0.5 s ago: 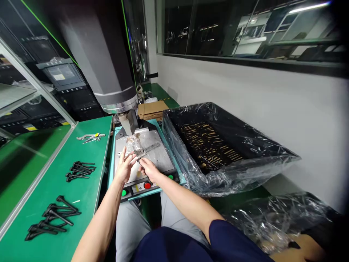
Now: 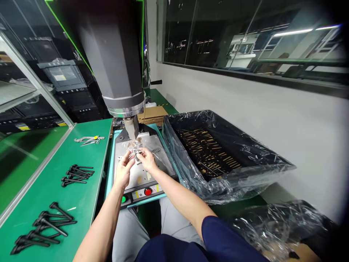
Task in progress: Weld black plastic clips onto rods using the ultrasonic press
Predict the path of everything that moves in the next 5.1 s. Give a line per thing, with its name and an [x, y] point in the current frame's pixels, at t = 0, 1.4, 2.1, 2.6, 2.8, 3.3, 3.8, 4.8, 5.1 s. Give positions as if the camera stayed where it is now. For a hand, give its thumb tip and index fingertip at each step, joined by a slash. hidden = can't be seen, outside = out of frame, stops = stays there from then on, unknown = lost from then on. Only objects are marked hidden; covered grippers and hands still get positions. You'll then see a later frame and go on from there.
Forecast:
left hand: [134, 159]/[130, 150] [132, 155]/[130, 148] [134, 161]/[131, 154] [134, 165]/[128, 155] [126, 180]/[121, 173] [121, 199]/[113, 190] [121, 199]/[112, 189] [137, 163]/[125, 152] [134, 159]/[127, 148]
right hand: [137, 155]/[137, 150] [135, 145]/[137, 140] [146, 153]/[147, 147] [147, 169]/[145, 166] [159, 182]/[157, 183] [174, 184]/[177, 177] [174, 186]/[177, 177] [145, 173]/[142, 169] [140, 157]/[139, 149]

